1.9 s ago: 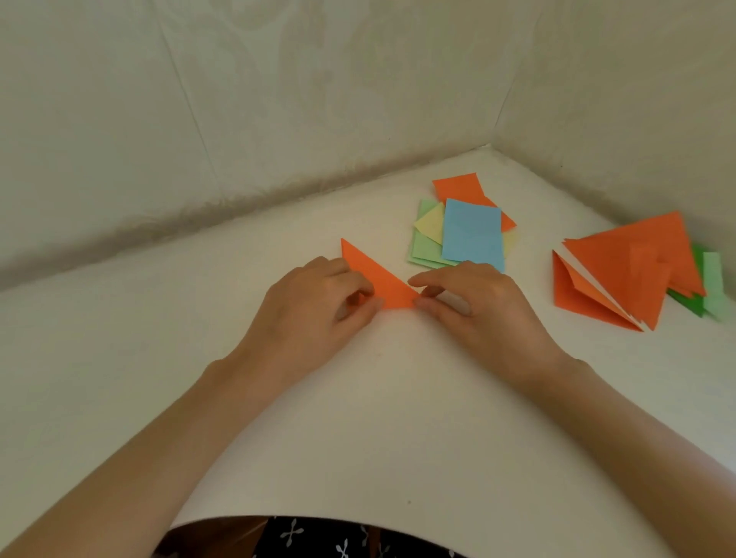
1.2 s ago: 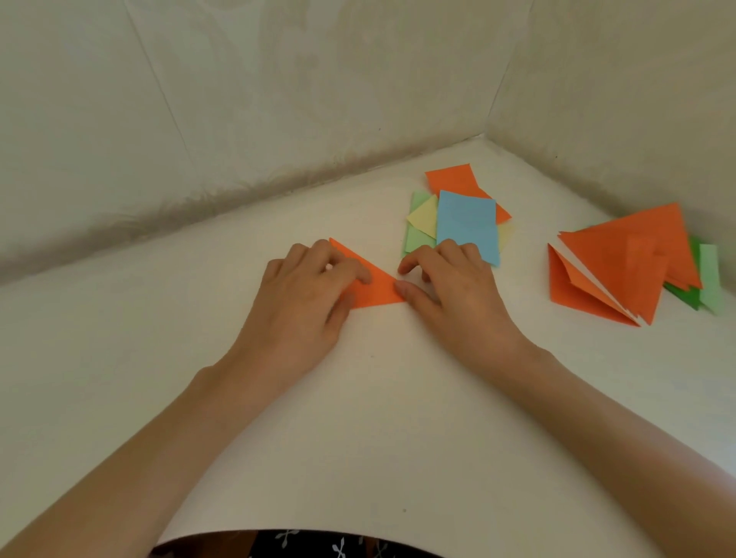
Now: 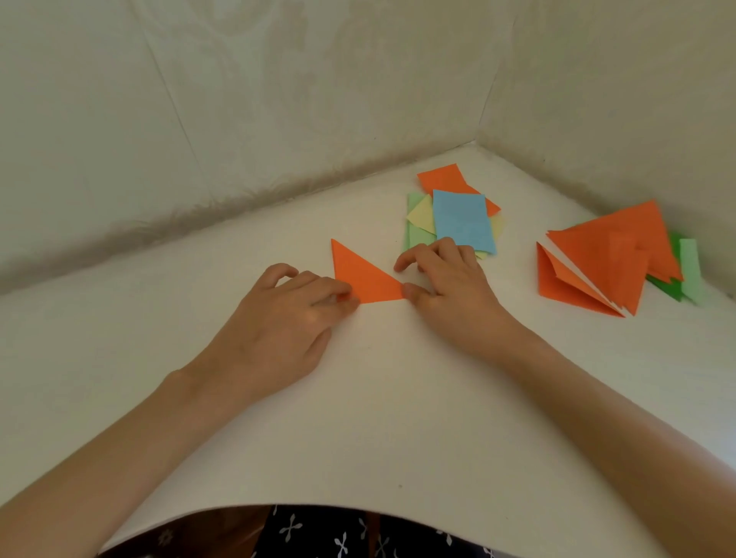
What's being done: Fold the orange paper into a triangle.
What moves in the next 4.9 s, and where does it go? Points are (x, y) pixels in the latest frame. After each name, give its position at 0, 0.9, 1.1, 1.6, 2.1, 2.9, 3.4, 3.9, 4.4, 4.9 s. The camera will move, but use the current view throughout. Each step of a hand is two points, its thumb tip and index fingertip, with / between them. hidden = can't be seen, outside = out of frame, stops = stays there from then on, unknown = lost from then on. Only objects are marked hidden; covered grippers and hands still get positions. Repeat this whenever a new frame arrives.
orange folded paper: (362, 280) (349, 277) (348, 276) (351, 283) (347, 275) (372, 304) (373, 320) (355, 274) (396, 328) (375, 315)
left hand: (320, 312)/(345, 304) (308, 270)/(320, 204) (305, 272)/(327, 196) (328, 278)/(339, 228) (324, 257)/(312, 289) (339, 271)/(363, 283) (364, 299)/(371, 303) (341, 252)/(345, 272) (362, 271)/(358, 256) (358, 277)/(367, 301)
right hand: (403, 282)/(394, 262) (392, 297)/(393, 293) (393, 297)/(390, 296) (395, 304)/(393, 298) (404, 300)/(401, 288) (413, 278)/(399, 274) (393, 285)/(401, 244) (388, 290)/(370, 300) (403, 291)/(415, 314) (386, 292)/(385, 310)

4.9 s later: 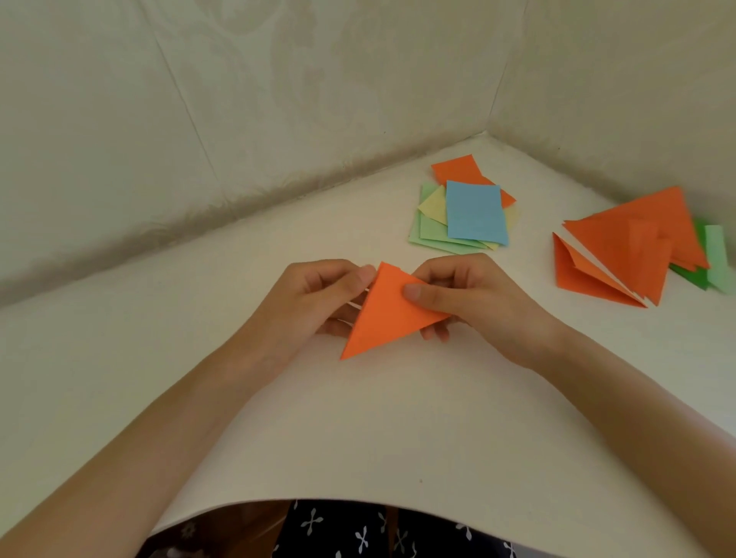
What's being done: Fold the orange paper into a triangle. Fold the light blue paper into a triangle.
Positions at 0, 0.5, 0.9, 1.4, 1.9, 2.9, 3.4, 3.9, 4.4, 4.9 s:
orange folded paper: (391, 311) (393, 320) (386, 306) (380, 293) (606, 237) (618, 257) stops
light blue paper: (476, 213) (476, 213) (476, 213) (476, 213) (476, 213) (474, 208) (440, 256) (422, 260) (415, 285) (407, 272)
left hand: (373, 273)/(382, 297) (372, 292)/(383, 300) (374, 275)/(365, 306) (360, 261)/(350, 287) (491, 256)/(484, 260) (383, 261)/(387, 271) (398, 264)/(388, 241) (392, 264)/(395, 265) (413, 319)/(404, 304) (421, 276)/(401, 296)
right hand: (401, 287)/(401, 305) (399, 293)/(401, 313) (398, 288)/(392, 296) (421, 312)/(419, 308) (617, 231)/(634, 235) (454, 245)/(472, 206) (458, 230)/(457, 248) (460, 260)/(442, 259) (450, 300)/(439, 300) (420, 261)/(435, 279)

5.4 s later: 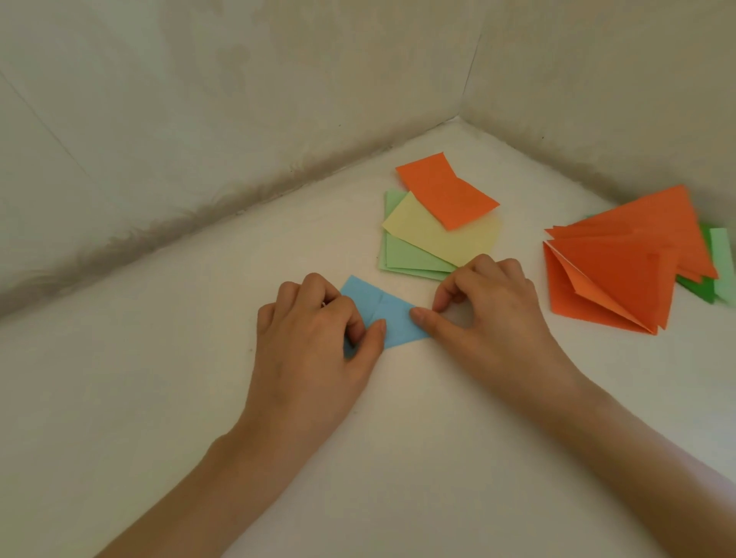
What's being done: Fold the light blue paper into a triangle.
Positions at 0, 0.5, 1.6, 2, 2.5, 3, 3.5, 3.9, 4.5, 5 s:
light blue paper: (382, 314) (391, 314) (380, 320) (364, 297) (370, 286) (394, 306) (389, 284) (388, 278) (395, 346) (390, 354)
left hand: (379, 323)/(354, 347) (373, 325)/(376, 317) (404, 335)/(359, 251) (400, 318)/(367, 250) (388, 316)/(381, 284) (396, 330)/(387, 312) (354, 278)/(368, 288) (356, 279)/(371, 289) (382, 327)/(368, 299) (369, 339)/(352, 335)
right hand: (409, 309)/(433, 308) (413, 307)/(450, 306) (412, 320)/(426, 306) (403, 303)/(410, 310) (410, 294)/(414, 300) (411, 295)/(422, 300) (410, 302)/(400, 303) (407, 301)/(390, 291) (412, 302)/(410, 304) (402, 306)/(395, 309)

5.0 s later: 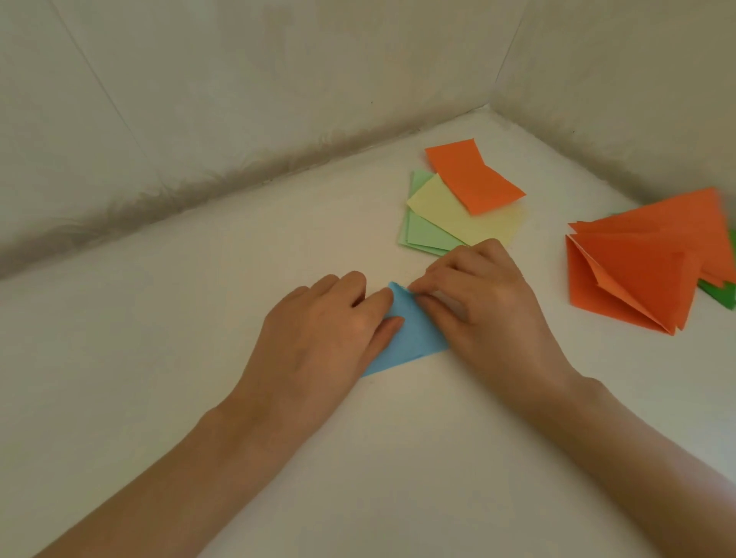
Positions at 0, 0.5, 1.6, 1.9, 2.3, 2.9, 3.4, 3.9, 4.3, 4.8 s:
light blue paper: (406, 331) (406, 332) (411, 330) (412, 329) (409, 331) (412, 331) (408, 331) (431, 338) (431, 343) (439, 344)
left hand: (389, 314)/(370, 310) (389, 313)/(373, 311) (363, 327)/(371, 300) (355, 331)/(368, 298) (349, 354)/(364, 303) (404, 317)/(382, 290) (408, 323)/(406, 283) (387, 311)/(381, 312) (372, 329)/(374, 327) (338, 339)/(357, 333)
right hand: (423, 284)/(414, 288) (422, 294)/(410, 288) (457, 295)/(409, 283) (491, 295)/(441, 305) (473, 311)/(413, 308) (429, 294)/(426, 287) (409, 305)/(429, 294) (415, 316)/(403, 307) (450, 352)/(402, 311) (479, 336)/(435, 305)

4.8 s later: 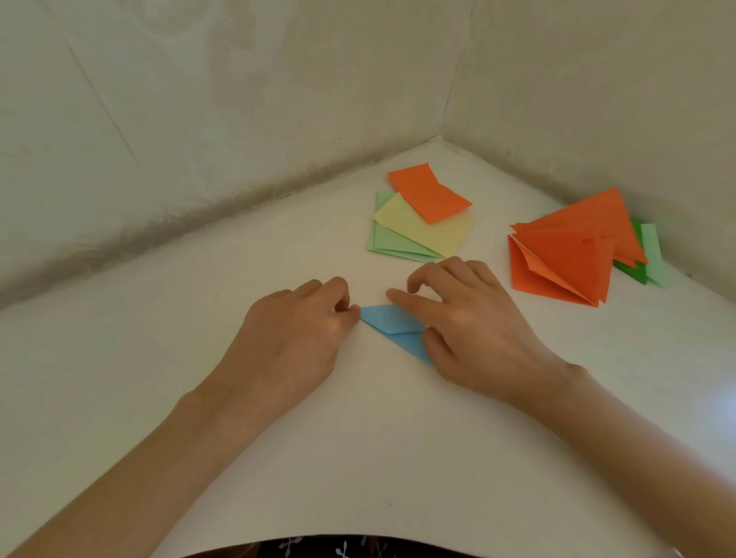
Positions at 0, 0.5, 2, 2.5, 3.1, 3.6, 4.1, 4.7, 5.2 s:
light blue paper: (404, 327) (397, 324) (375, 295) (381, 318) (396, 303) (398, 319) (398, 316) (399, 331) (381, 317)
left hand: (319, 329)/(335, 324) (310, 336)/(327, 311) (357, 264)/(367, 258) (361, 284)/(362, 282) (353, 279)/(361, 271) (365, 283)/(368, 284) (350, 280)/(372, 276) (367, 293)/(368, 293) (349, 285)/(352, 285)
right hand: (433, 315)/(399, 297) (415, 324)/(390, 307) (405, 277)/(383, 270) (389, 278)/(391, 267) (411, 272)/(388, 260) (386, 289)/(380, 280) (403, 291)/(381, 275) (373, 289)/(376, 296) (412, 268)/(411, 276)

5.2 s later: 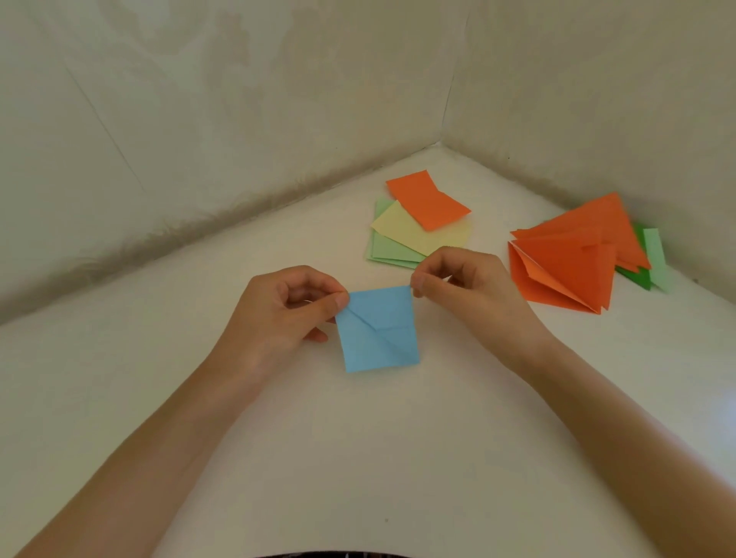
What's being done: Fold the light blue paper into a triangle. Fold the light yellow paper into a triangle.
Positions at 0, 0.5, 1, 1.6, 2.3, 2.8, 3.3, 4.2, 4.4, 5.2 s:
light blue paper: (378, 328) (389, 335) (407, 318) (379, 248) (368, 270) (369, 263) (375, 262) (546, 256) (565, 247) hidden
left hand: (346, 295)/(348, 296) (365, 297)/(366, 302) (367, 307)/(361, 293) (349, 273)/(359, 283) (369, 285)/(371, 294) (348, 285)/(351, 296) (354, 286)/(356, 302) (378, 280)/(381, 286) (378, 285)/(382, 292) (349, 266)/(359, 274)
right hand: (409, 278)/(408, 286) (378, 292)/(380, 303) (386, 292)/(387, 299) (375, 293)/(372, 297) (402, 273)/(405, 279) (404, 269)/(403, 279) (405, 272)/(408, 283) (556, 245)/(568, 238) (576, 246)/(604, 221) (532, 231)/(526, 222)

